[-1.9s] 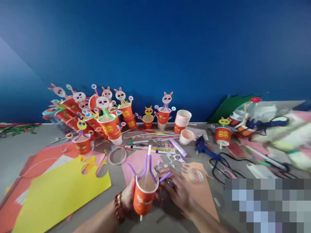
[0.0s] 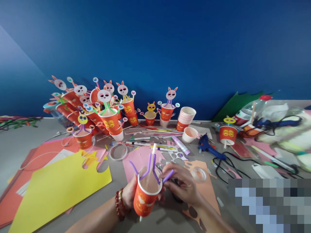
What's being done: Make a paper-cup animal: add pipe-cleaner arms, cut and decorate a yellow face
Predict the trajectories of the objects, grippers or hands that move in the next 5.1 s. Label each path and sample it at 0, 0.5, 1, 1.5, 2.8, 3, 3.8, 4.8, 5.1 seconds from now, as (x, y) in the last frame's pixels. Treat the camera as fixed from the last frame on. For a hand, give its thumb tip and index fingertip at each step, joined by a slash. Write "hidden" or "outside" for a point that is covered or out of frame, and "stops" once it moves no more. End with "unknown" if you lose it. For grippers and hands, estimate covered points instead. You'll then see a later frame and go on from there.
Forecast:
red paper cup with white straw and purple arms: (147, 194) (148, 193) (149, 193) (148, 180) (153, 196) stops
left hand: (140, 170)/(161, 186) (139, 171)/(158, 186) (141, 172)/(159, 182) (138, 172)/(154, 169) (146, 176)/(160, 185) (144, 178)/(161, 183) (144, 175)/(162, 184) (143, 175)/(160, 183) (143, 178)/(161, 183)
right hand: (165, 183)/(162, 181) (168, 182)/(165, 178) (168, 181)/(165, 178) (168, 175)/(164, 170) (158, 184)/(163, 180) (159, 180)/(162, 177) (158, 179)/(162, 177) stops

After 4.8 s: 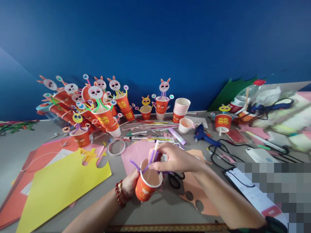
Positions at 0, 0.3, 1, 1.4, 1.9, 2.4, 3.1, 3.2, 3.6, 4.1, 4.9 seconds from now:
right hand: (151, 167)/(152, 165) (152, 167)/(154, 166) (151, 167)/(153, 166) (151, 167)/(151, 165) (151, 166)/(151, 165) (151, 161)/(154, 161) (151, 158)/(155, 158) stops

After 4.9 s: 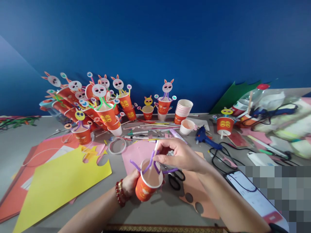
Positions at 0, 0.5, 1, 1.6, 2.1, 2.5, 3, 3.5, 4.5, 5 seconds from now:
right hand: (155, 159)/(156, 158) (152, 164)/(155, 163) (152, 168)/(156, 170) (152, 166)/(153, 165) (152, 163)/(156, 161) (154, 163)/(157, 163) (150, 163)/(156, 164) (151, 164)/(154, 165) stops

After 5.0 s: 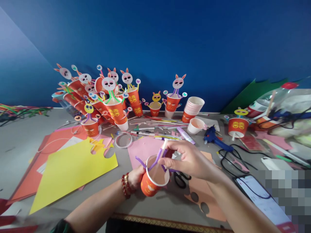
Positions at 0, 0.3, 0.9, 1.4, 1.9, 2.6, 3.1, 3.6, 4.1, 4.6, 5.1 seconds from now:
red paper cup with white straw and purple arms: (155, 177) (153, 176) (133, 156) (133, 155) (136, 157) (134, 155) (126, 163) (111, 174) (113, 154) (142, 162) (159, 176)
left hand: (144, 166)/(165, 170) (144, 164)/(164, 165) (120, 145)/(141, 143) (120, 142)/(142, 144) (120, 146)/(143, 145) (120, 143)/(143, 142) (103, 146)/(137, 146) (80, 163)/(127, 150) (86, 135)/(125, 129) (126, 149)/(154, 144) (152, 153)/(168, 161)
right hand: (160, 159)/(162, 160) (164, 156)/(162, 150) (169, 192)/(165, 170) (162, 206)/(161, 171) (160, 230)/(161, 187) (150, 232)/(157, 184) outside/(136, 186) outside/(92, 200) outside/(66, 229) unknown

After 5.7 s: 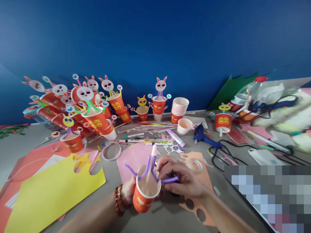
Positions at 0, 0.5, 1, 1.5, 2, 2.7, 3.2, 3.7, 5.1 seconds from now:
red paper cup with white straw and purple arms: (146, 191) (147, 193) (148, 194) (148, 195) stops
left hand: (143, 172)/(156, 181) (141, 175)/(157, 181) (142, 178)/(157, 185) (142, 180)/(158, 193) (144, 182)/(158, 189) (145, 183)/(158, 187) (142, 182)/(160, 188) (146, 178)/(158, 192) (145, 182)/(160, 190)
right hand: (166, 189)/(160, 180) (166, 192)/(163, 185) (167, 196)/(164, 185) (167, 197)/(163, 187) (168, 202)/(164, 194) (167, 207)/(168, 197) (167, 204)/(166, 194) stops

